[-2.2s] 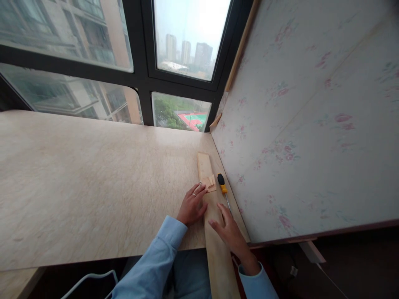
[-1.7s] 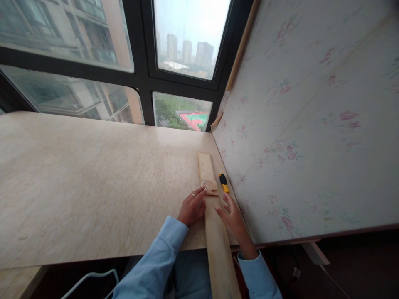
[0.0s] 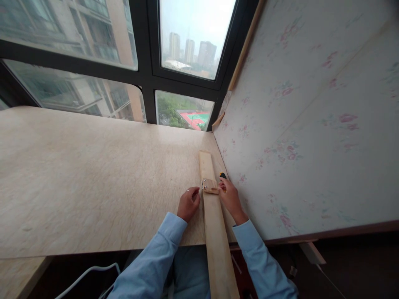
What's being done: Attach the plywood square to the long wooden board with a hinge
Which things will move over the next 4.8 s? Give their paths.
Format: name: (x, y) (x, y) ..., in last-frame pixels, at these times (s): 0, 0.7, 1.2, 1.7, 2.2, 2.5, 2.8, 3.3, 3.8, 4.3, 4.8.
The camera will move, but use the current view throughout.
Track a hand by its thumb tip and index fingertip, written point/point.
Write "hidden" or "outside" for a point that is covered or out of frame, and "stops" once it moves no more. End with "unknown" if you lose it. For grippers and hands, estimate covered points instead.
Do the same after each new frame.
long wooden board: (213, 214) (213, 214) (213, 214) (213, 214) (213, 214) (213, 214) (213, 214) (214, 208) (217, 202) (211, 194) (211, 194)
small plywood square with metal hinge: (211, 186) (210, 186) (210, 186) (211, 184) (204, 183) (194, 182) (192, 186) (196, 184) stops
left hand: (198, 195)/(201, 190) (197, 195)/(201, 192) (197, 195)/(201, 193) (198, 195)/(200, 188) (198, 194)/(196, 182) (196, 192)/(188, 179) (190, 190)/(182, 178) (195, 194)/(191, 180) (195, 195)/(195, 182) (171, 188)/(173, 186) (143, 192)/(146, 192)
right hand: (220, 187)/(217, 178) (215, 180)/(214, 183) (216, 179)/(215, 181) (217, 177)/(215, 179) (205, 176)/(205, 169) (202, 181)/(200, 175) (203, 210)/(209, 189) (207, 205)/(217, 187) (210, 200)/(216, 184) (177, 193)/(175, 185) (149, 200)/(148, 205)

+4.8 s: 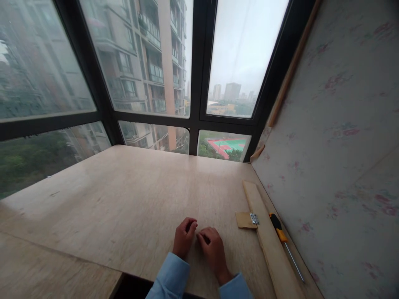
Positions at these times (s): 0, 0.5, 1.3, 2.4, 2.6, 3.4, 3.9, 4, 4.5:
long wooden board: (266, 234) (266, 234) (266, 234) (266, 234) (266, 234) (266, 234) (266, 234) (266, 234) (283, 250)
left hand: (196, 222)/(196, 223) (193, 220)/(193, 227) (186, 216)/(181, 229) (178, 216)/(177, 207) (179, 215)/(178, 205) (192, 217)/(190, 217) (194, 219)/(192, 219) (195, 220)/(192, 220) (198, 221)/(195, 222)
right hand: (200, 232)/(198, 237) (205, 229)/(201, 236) (199, 291)/(191, 282) (193, 240)/(192, 249) (193, 240)/(193, 249) outside (275, 250)/(273, 240) (268, 251)/(271, 238) (268, 251)/(277, 233)

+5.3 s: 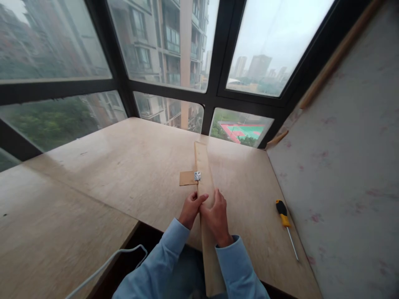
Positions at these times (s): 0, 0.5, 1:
long wooden board: (207, 198) (172, 188) (175, 184)
small plywood square with metal hinge: (187, 178) (162, 163) (170, 161)
left hand: (208, 194)/(207, 193) (177, 182)/(178, 178) (178, 178)/(181, 177)
right hand: (202, 201)/(215, 188) (174, 191)/(185, 182) (183, 178)/(184, 180)

